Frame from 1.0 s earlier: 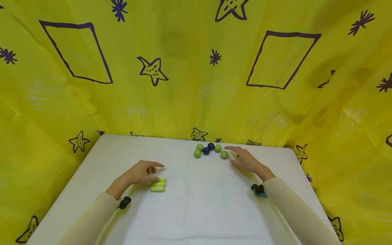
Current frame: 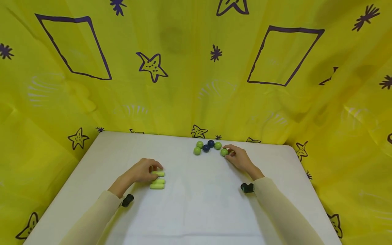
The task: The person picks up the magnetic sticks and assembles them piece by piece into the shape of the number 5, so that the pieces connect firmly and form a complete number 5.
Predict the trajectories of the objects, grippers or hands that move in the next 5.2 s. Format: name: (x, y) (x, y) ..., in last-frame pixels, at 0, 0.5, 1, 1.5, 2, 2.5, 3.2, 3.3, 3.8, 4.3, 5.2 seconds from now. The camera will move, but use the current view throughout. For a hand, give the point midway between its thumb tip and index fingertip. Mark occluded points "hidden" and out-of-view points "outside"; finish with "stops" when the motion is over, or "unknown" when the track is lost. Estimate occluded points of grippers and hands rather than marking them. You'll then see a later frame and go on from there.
green magnetic ball: (224, 152) (225, 154) (226, 160) (227, 164) (226, 166) stops
light green magnetic stick: (159, 174) (159, 172) (170, 168) (188, 166) (203, 165) (212, 166) (217, 167) stops
left hand: (161, 174) (162, 174) (173, 170) (193, 167) (207, 166) (217, 167) (221, 168) (220, 168) (216, 162) (202, 150) (202, 151)
right hand: (227, 153) (228, 155) (229, 161) (229, 165) stops

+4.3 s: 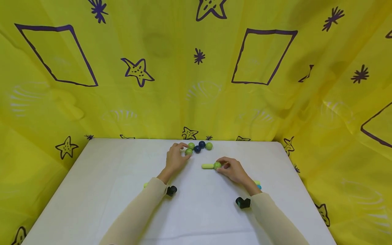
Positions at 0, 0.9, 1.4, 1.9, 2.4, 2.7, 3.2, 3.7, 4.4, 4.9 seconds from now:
green magnetic ball: (189, 152) (189, 152) (188, 153) (188, 153) (189, 159) (191, 162) (196, 165) stops
left hand: (193, 151) (193, 152) (192, 154) (192, 154) (193, 160) (195, 163) (200, 165) stops

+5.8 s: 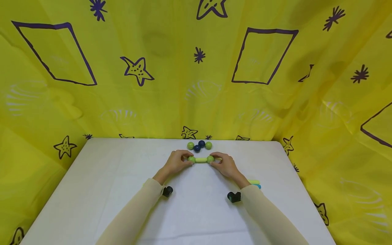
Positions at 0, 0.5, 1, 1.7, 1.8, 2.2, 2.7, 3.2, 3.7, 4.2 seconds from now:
light green magnetic stick: (148, 185) (148, 185) (148, 185) (148, 185) (148, 185) (150, 181) (151, 180) (160, 171) (171, 167) (184, 168)
left hand: (196, 160) (196, 160) (191, 160) (160, 178) (158, 180) (155, 182) (155, 181) (164, 172) (176, 167) (188, 168)

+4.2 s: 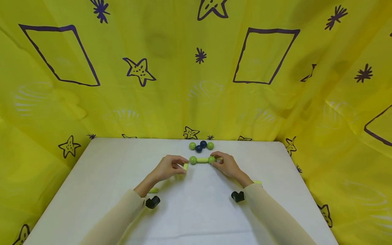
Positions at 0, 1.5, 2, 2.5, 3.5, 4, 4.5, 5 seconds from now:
light green magnetic stick: (185, 168) (193, 169) stops
left hand: (190, 168) (198, 169) (198, 169) (198, 170) (194, 160) (191, 147) (196, 146) (197, 146)

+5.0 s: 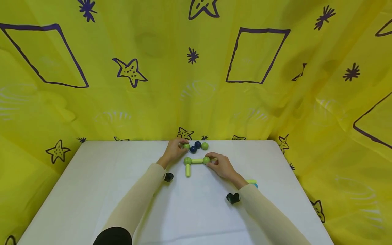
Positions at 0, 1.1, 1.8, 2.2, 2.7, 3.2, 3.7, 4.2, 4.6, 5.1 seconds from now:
green magnetic ball: (186, 146) (184, 145) (180, 155) (182, 167) (185, 175) (186, 177) (185, 178) (184, 180) stops
left hand: (191, 147) (189, 145) (184, 155) (187, 168) (189, 177) (190, 178) (189, 178) (188, 180) stops
right hand: (209, 161) (208, 161) (209, 160) (209, 158) (208, 158) (208, 159) (209, 158) (204, 155) (194, 162) (191, 168)

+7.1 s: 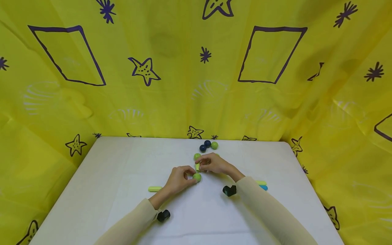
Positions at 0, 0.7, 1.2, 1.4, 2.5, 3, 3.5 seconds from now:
right hand: (200, 167) (200, 167) (206, 166) (215, 165) (253, 176) (258, 183) (258, 184)

